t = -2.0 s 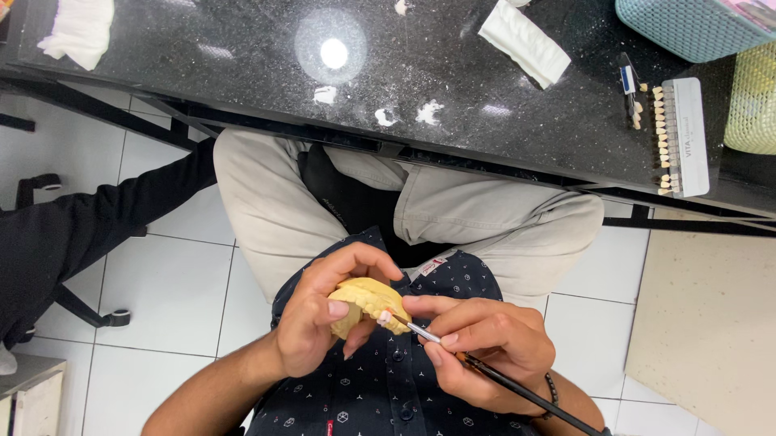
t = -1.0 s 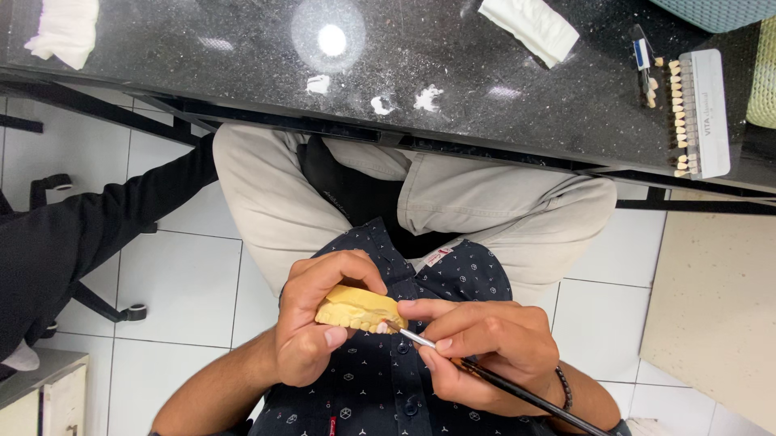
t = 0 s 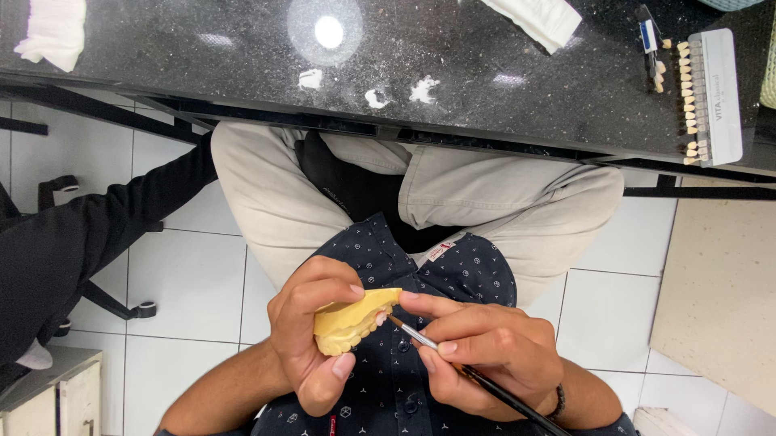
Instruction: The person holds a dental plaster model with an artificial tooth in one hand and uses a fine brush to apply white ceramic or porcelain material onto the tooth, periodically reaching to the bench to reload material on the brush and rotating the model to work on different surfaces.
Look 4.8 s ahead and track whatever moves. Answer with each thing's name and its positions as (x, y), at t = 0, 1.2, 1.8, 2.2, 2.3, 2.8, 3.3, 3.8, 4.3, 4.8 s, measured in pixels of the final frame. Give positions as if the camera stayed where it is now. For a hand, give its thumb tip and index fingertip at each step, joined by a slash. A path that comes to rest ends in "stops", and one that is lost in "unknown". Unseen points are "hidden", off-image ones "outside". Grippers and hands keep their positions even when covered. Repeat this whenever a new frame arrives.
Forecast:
yellow dental plaster model: (354, 320) (361, 321) (371, 304) (371, 304) (370, 304) (370, 302) (385, 301) (341, 256) (343, 263) (359, 276)
fine black-handled brush: (487, 384) (494, 389) (503, 387) (505, 384) (505, 383) (506, 382) (527, 368) (658, 330) outside (688, 369)
left hand: (346, 352)/(349, 285) (355, 355)/(357, 288) (352, 331)/(372, 272) (352, 326)/(373, 273) (351, 326)/(373, 273) (353, 323)/(374, 273) (376, 343)/(379, 269) (297, 249)/(367, 209) (304, 244)/(380, 223) (356, 301)/(385, 229)
right hand: (424, 350)/(448, 342) (424, 350)/(450, 342) (435, 347)/(458, 343) (435, 342)/(454, 341) (435, 341)/(454, 341) (438, 342)/(456, 341) (461, 328)/(480, 321) (623, 251)/(632, 263) (760, 277)/(760, 273) outside

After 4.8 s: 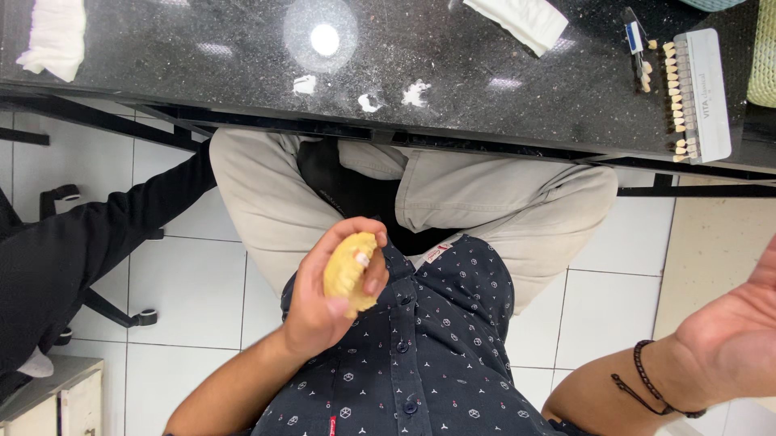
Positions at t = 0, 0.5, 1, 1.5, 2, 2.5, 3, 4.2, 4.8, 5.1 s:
yellow dental plaster model: (349, 272) (392, 321) (332, 241) (303, 219) (334, 243) (364, 308) (375, 312) (381, 318) stops
fine black-handled brush: (664, 356) (563, 370) (689, 23) outside (578, 157) (520, 364) (534, 369) (532, 370) stops
left hand: (346, 296)/(375, 227) (411, 361)/(406, 272) (301, 241)/(358, 199) (270, 204)/(332, 174) (341, 280)/(344, 193) (377, 347)/(366, 255) (384, 353)/(378, 261) (384, 354)/(384, 262) stops
right hand: (771, 301)/(766, 285) (485, 340)/(499, 328) outside outside (518, 129)/(515, 119) (439, 326)/(457, 321) (452, 330)/(473, 329) (452, 336)/(481, 333) (449, 335)/(476, 334) (446, 335)/(473, 337)

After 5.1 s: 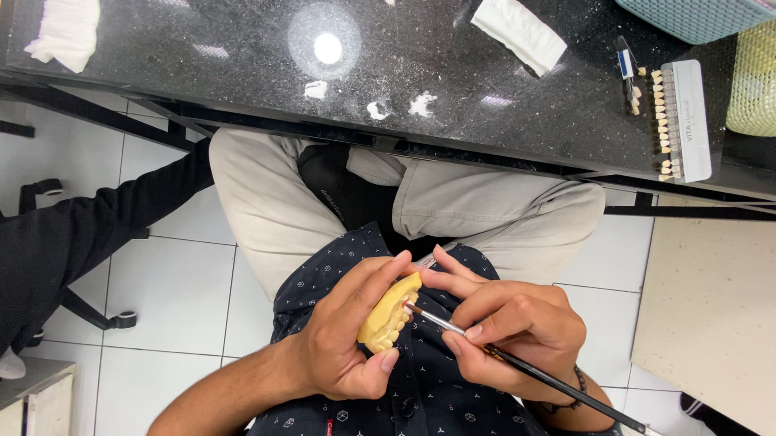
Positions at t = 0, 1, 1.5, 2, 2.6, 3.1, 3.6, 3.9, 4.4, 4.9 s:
fine black-handled brush: (533, 371) (531, 373) (531, 377) (536, 380) (539, 379) (542, 378) (540, 371) (552, 377) (558, 380) (561, 380)

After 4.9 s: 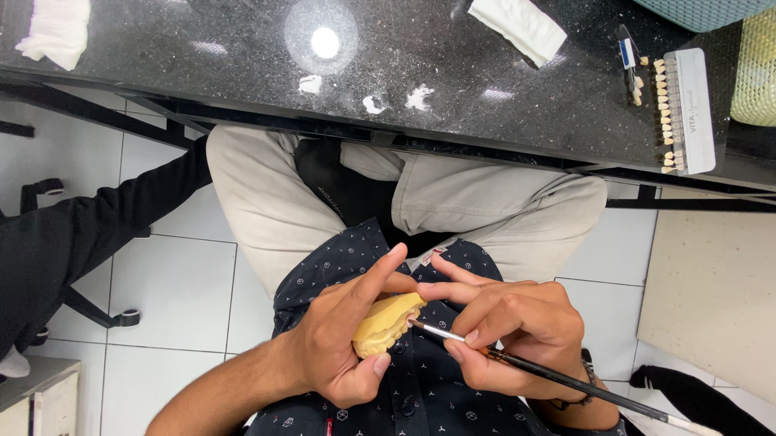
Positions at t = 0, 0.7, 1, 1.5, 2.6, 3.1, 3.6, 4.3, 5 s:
yellow dental plaster model: (386, 325) (387, 319) (384, 325) (382, 324) (310, 266) (270, 223) (306, 249) (379, 280) (399, 306)
fine black-handled brush: (561, 378) (558, 368) (563, 370) (557, 369) outside outside outside (462, 277) (490, 288)
silver craft knife: hidden hidden hidden hidden hidden hidden hidden (398, 246) (417, 259)
left hand: (382, 353)/(389, 247) (380, 348)/(390, 240) (371, 351)/(387, 239) (370, 350)/(389, 240) (297, 289)/(306, 187) (257, 242)/(269, 149) (293, 269)/(308, 174) (370, 268)/(401, 232) (411, 261)/(435, 286)
right hand: (453, 339)/(478, 340) (462, 336)/(483, 331) (458, 338)/(480, 338) (446, 338)/(473, 340) outside unknown

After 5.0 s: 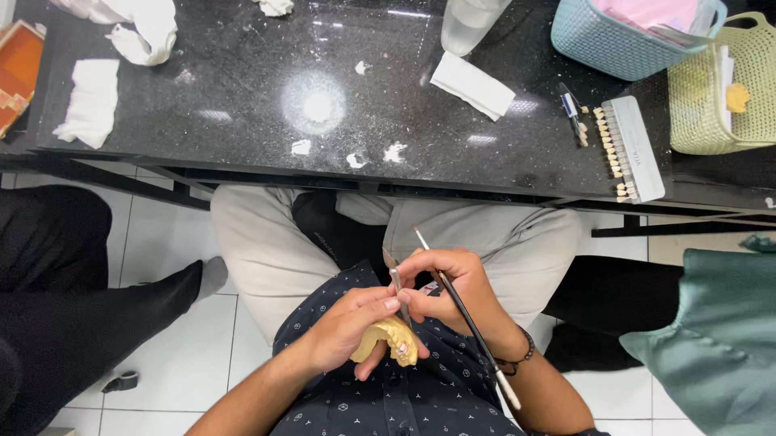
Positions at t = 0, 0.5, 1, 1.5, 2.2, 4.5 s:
yellow dental plaster model: (386, 339) (339, 317) (349, 310) (362, 334) (370, 315) (308, 287)
fine black-handled brush: (466, 316) (466, 142) (555, 298) (502, 398) (497, 363) outside
silver craft knife: (400, 294) (462, 115) (469, 125) stops
left hand: (393, 295)/(418, 318) (334, 282)/(376, 269) (349, 319)/(379, 270) (399, 350)/(385, 293) (347, 298)/(387, 272) (293, 297)/(311, 247)
right hand: (402, 292)/(397, 276) (448, 119)/(448, 107) (569, 268)/(487, 235) (446, 362)/(441, 351) (430, 322)/(435, 311) outside/(562, 0)

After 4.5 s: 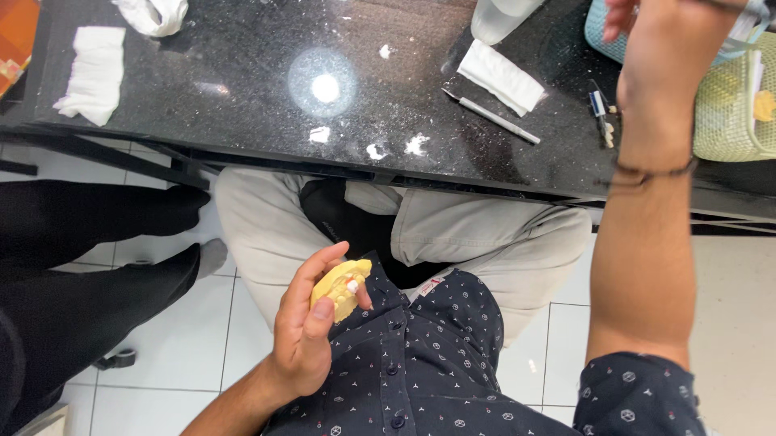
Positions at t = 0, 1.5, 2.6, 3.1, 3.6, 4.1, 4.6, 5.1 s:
yellow dental plaster model: (341, 288) (416, 349) (420, 359) (420, 361) (416, 366) (406, 391) (401, 394) (402, 383)
fine black-handled brush: (715, 4) (559, 411) (574, 418) (575, 416) (579, 417) (564, 432) (555, 431) outside
left hand: (327, 299)/(342, 247) (417, 373)/(422, 311) (421, 376)/(439, 325) (421, 378)/(440, 328) (413, 384)/(432, 329) (403, 393)/(412, 375) (400, 394)/(407, 380) (397, 390)/(407, 367)
right hand: outside/(619, 3) (483, 372)/(501, 370) (484, 370)/(506, 379) (484, 370)/(508, 382) (494, 374)/(514, 380) (465, 416)/(488, 414) (454, 420)/(478, 415) (478, 413)/(503, 409)

